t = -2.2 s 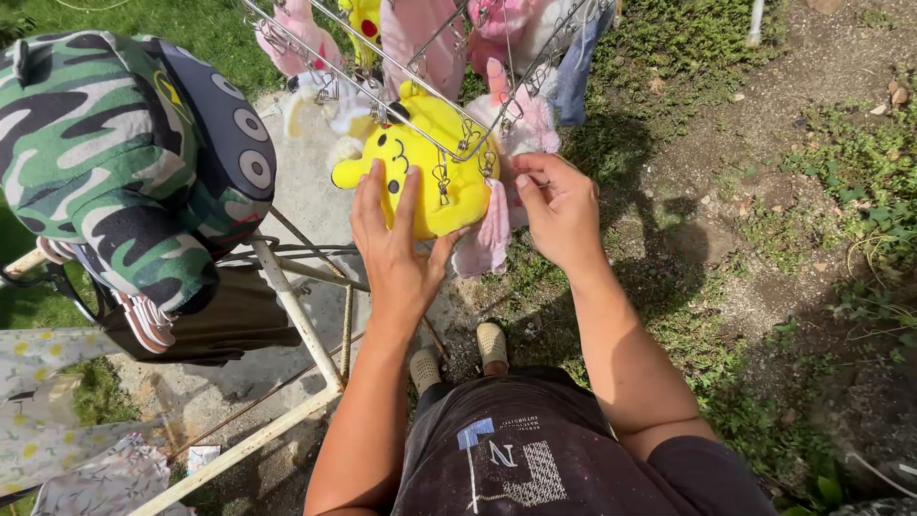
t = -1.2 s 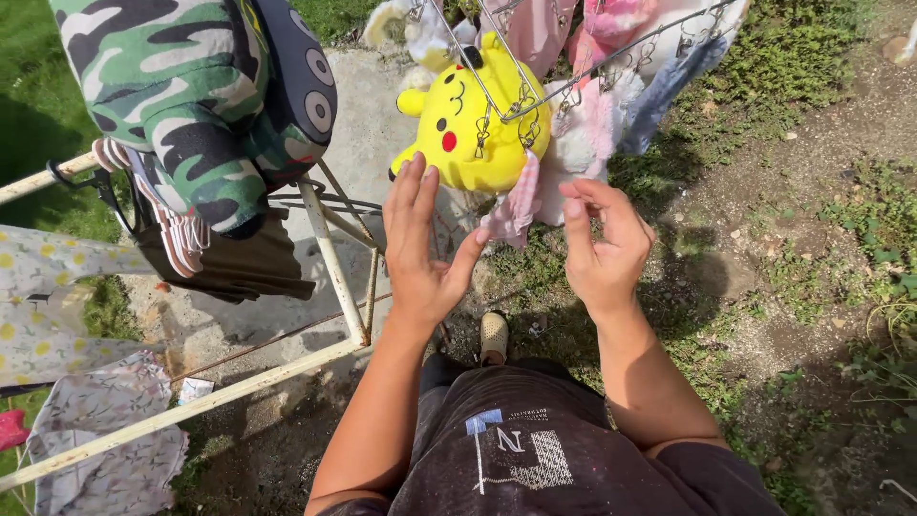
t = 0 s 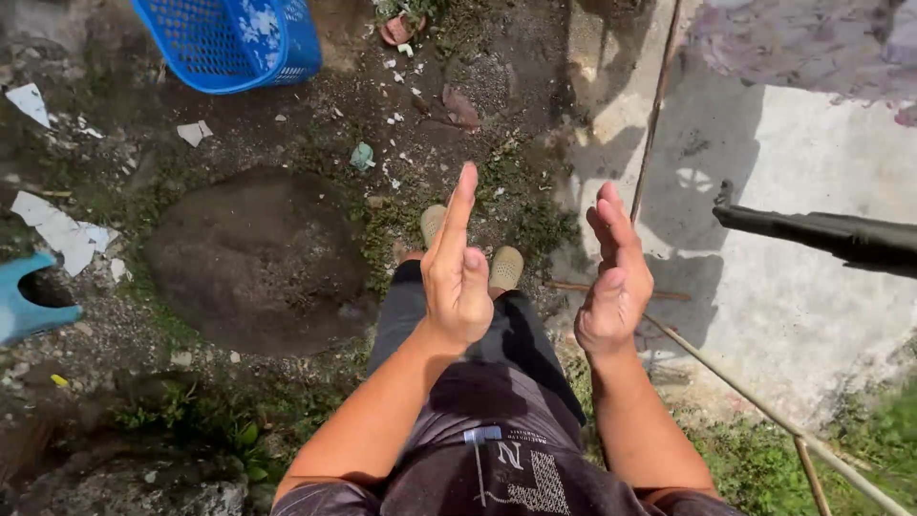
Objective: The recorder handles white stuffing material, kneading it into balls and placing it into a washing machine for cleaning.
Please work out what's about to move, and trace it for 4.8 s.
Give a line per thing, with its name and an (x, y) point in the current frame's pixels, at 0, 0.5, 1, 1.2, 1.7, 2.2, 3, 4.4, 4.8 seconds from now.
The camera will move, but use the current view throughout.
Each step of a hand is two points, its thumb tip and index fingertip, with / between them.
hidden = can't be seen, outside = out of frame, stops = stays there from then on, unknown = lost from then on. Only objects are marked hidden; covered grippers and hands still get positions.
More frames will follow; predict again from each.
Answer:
small white cloth: hidden (429, 144) (429, 144) (429, 144) (501, 181) (446, 236) (468, 225) (422, 218) (436, 212)
left hand: (469, 248)/(465, 173) (477, 240)/(460, 207) (488, 202)/(488, 200) (513, 222)/(513, 224) (512, 221)/(500, 199) (524, 218)/(519, 214) (479, 200)/(485, 181) (500, 198)/(485, 171) (491, 179)/(489, 157)
right hand: (619, 274)/(606, 203) (617, 222)/(577, 189) (570, 179)/(551, 169) (581, 211)/(569, 202) (655, 274)/(648, 244) (629, 226)/(635, 181) (517, 204)/(492, 179) (505, 181)/(494, 166) (487, 214)/(473, 145)

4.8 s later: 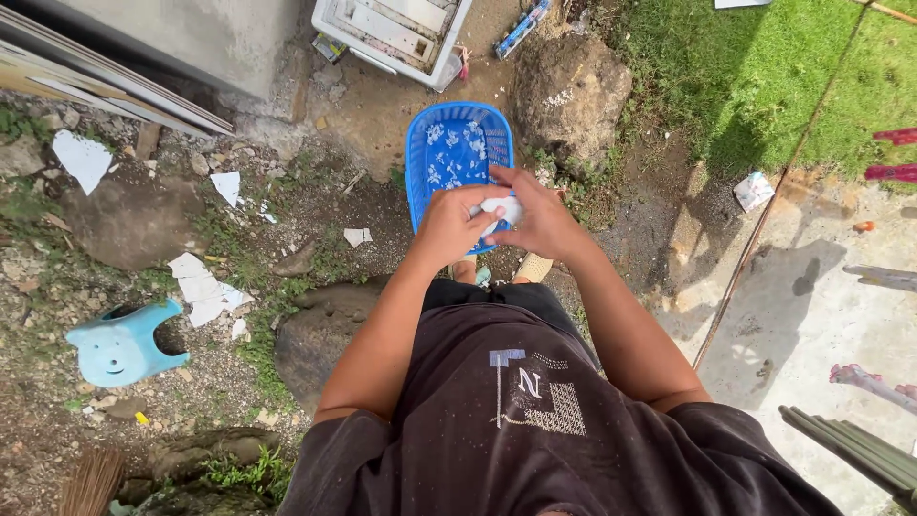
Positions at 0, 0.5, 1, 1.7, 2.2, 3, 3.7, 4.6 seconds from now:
small white cloth: (499, 211) (491, 196) (495, 169) (500, 141) (524, 128) (604, 143) (641, 265) (496, 255)
left hand: (501, 207)/(503, 186) (469, 201)/(493, 163) (449, 157)/(446, 156) (465, 150)/(481, 124) (477, 66)/(470, 58) (580, 167)/(598, 146) (554, 268)/(569, 269) (471, 219)/(481, 226)
right hand: (490, 240)/(492, 170) (474, 220)/(457, 195) (463, 181)/(467, 173) (477, 161)/(492, 113) (630, 118)/(612, 125) (594, 177)/(596, 171) (563, 283)/(593, 283) (462, 262)/(477, 272)

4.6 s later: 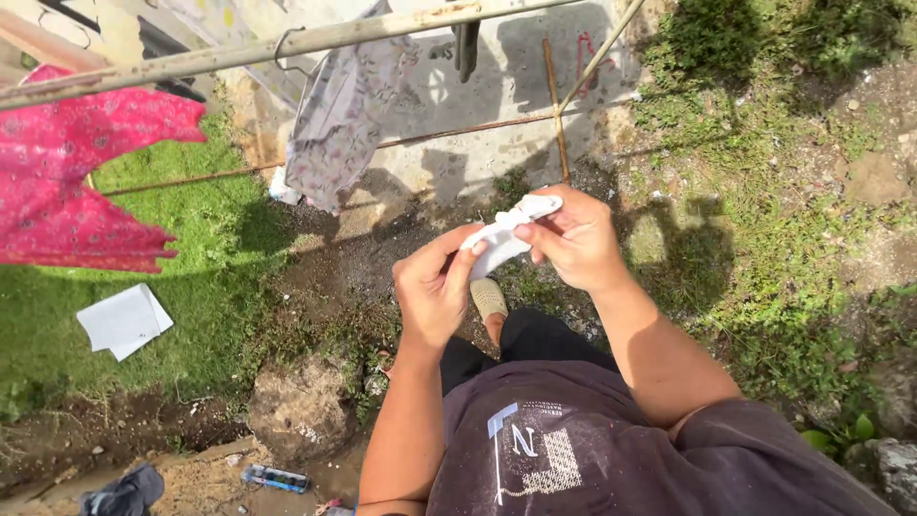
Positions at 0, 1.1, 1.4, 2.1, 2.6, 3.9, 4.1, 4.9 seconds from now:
small white cloth: (506, 235) (530, 220) (534, 221) (549, 213) (590, 219) (406, 106) (386, 122) (382, 162)
pale pink plastic hanger: hidden (483, 15) (465, 6) (470, 67) (556, 176) (426, 58) (400, 71) (355, 119)
left hand: (480, 244)/(480, 231) (486, 87)/(471, 71) (463, 92)/(458, 101) (475, 121)/(471, 133) (549, 253)/(536, 243) (490, 166)/(480, 163) (496, 162)/(489, 158) (485, 110)/(462, 124)
right hand: (520, 228)/(522, 210) (540, 221)/(538, 212) (535, 225)/(533, 216) (550, 210)/(547, 201) (592, 213)/(580, 209) (391, 86)/(376, 82) (377, 115)/(363, 92) (405, 130)/(381, 140)

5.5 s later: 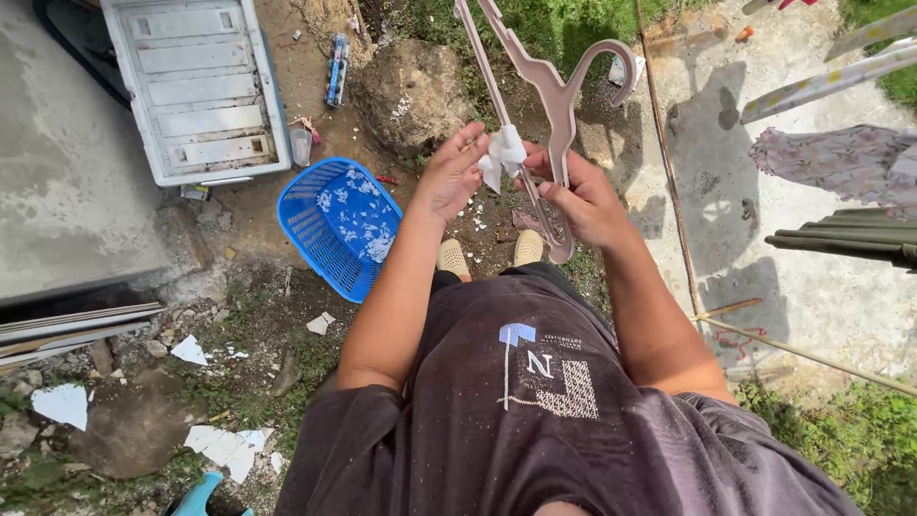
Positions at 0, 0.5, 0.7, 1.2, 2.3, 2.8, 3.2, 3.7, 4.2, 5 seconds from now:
blue laundry basket: (341, 226) (341, 226) (341, 226) (341, 226) (341, 226) (341, 226) (341, 226) (341, 226) (341, 226) (417, 274)
small white cloth: (502, 156) (498, 170) (497, 153) (464, 169) (462, 293) (501, 277) (545, 253) (569, 306) (569, 306) hidden
pale pink plastic hanger: (537, 107) (515, 124) (509, 142) (533, 145) (469, 280) (511, 271) (558, 259) (598, 317) (598, 317) hidden
left hand: (480, 135)/(478, 122) (503, 146)/(491, 155) (507, 135)/(498, 137) (434, 140)/(448, 148) (402, 215)/(407, 190) (432, 223)/(446, 220) (480, 253)/(495, 245) (495, 306)/(518, 285) (462, 266)/(489, 219) (473, 308)/(477, 312)
right hand: (543, 188)/(530, 166) (548, 194)/(547, 178) (527, 205)/(524, 192) (528, 203)/(527, 195) (515, 361)/(527, 346) (556, 309)/(593, 307) (522, 249)/(562, 261) (542, 304)/(586, 328) (511, 265)/(535, 238) (578, 298)/(573, 273)

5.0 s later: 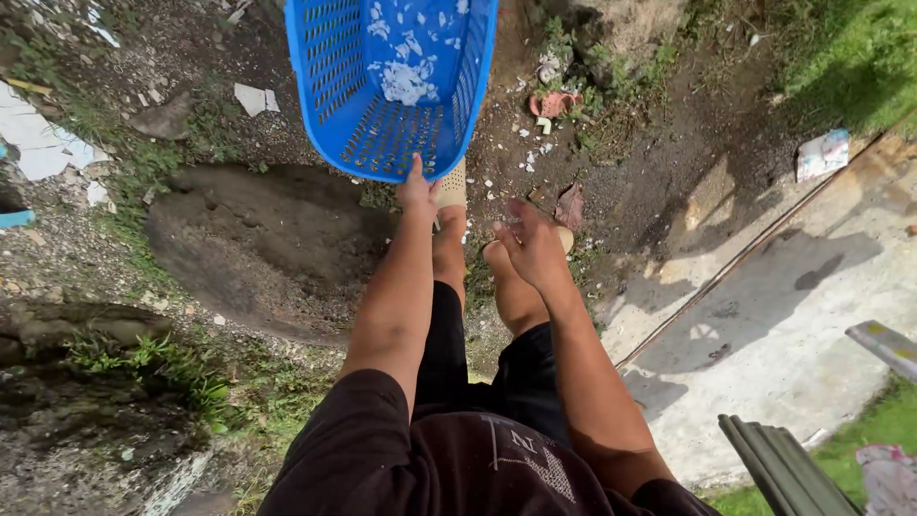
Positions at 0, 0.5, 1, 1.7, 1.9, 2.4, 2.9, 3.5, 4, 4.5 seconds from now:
blue laundry basket: (390, 79) (499, 58) outside (551, 84) (551, 123) (572, 208) (562, 207) (543, 189) (552, 182) (553, 173)
white stuffing scraps: (407, 79) (407, 79) (407, 79) (407, 79) (407, 79) (498, 81) (481, 113) (483, 105) (490, 95) (497, 87)
left hand: (416, 153)/(416, 158) (485, 176)/(477, 169) (486, 140)/(480, 115) (385, 98)/(400, 80) (378, 101)/(398, 80) (409, 126)/(426, 113) (397, 122)/(418, 106) (387, 103)/(408, 80) (402, 106)/(417, 89) (394, 91)/(410, 78)
right hand: (496, 225)/(512, 204) (538, 163)/(551, 148) (568, 14)/outside outside/(714, 0) (646, 34)/(703, 60) (517, 65)/(524, 41) (516, 46)/(540, 21) (514, 56)/(549, 27) (553, 106)/(587, 99) (525, 83)/(549, 73)

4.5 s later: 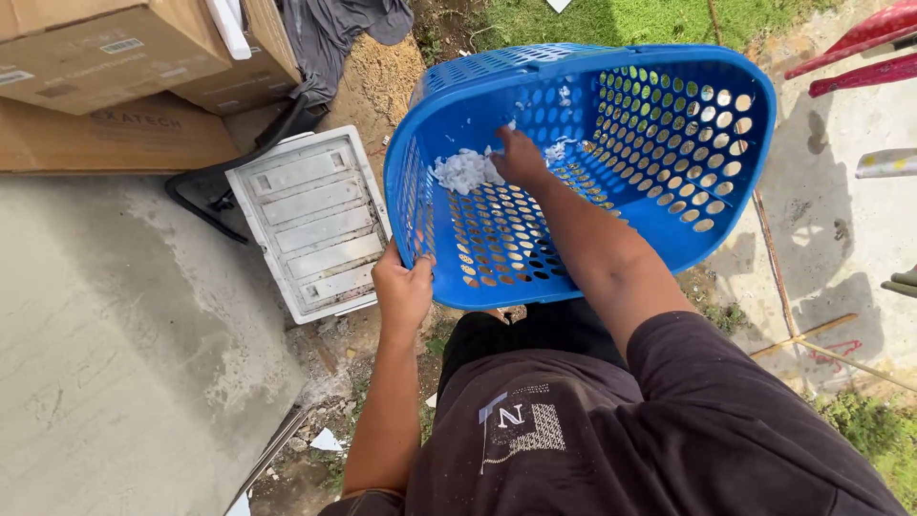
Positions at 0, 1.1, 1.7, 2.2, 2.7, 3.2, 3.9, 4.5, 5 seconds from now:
blue laundry basket: (576, 175) (589, 189) (566, 163) (613, 149) (569, 209) (359, 385) (229, 294) outside outside
white stuffing scraps: (467, 171) (480, 166) (471, 163) (504, 161) (408, 250) (130, 471) outside outside outside
left hand: (424, 254)/(424, 236) (433, 271)/(432, 254) (431, 256)/(431, 239) (473, 247)/(473, 233) (431, 294)/(426, 271) (243, 400)/(247, 387) (165, 348)/(160, 332) (148, 62)/(148, 50) outside
right hand: (493, 155)/(500, 133) (569, 117)/(577, 90) (549, 141)/(567, 111) (518, 156)/(521, 138) (454, 200)/(452, 154) (327, 293)/(321, 261) (255, 256)/(246, 225) (243, 58)/(231, 38) outside

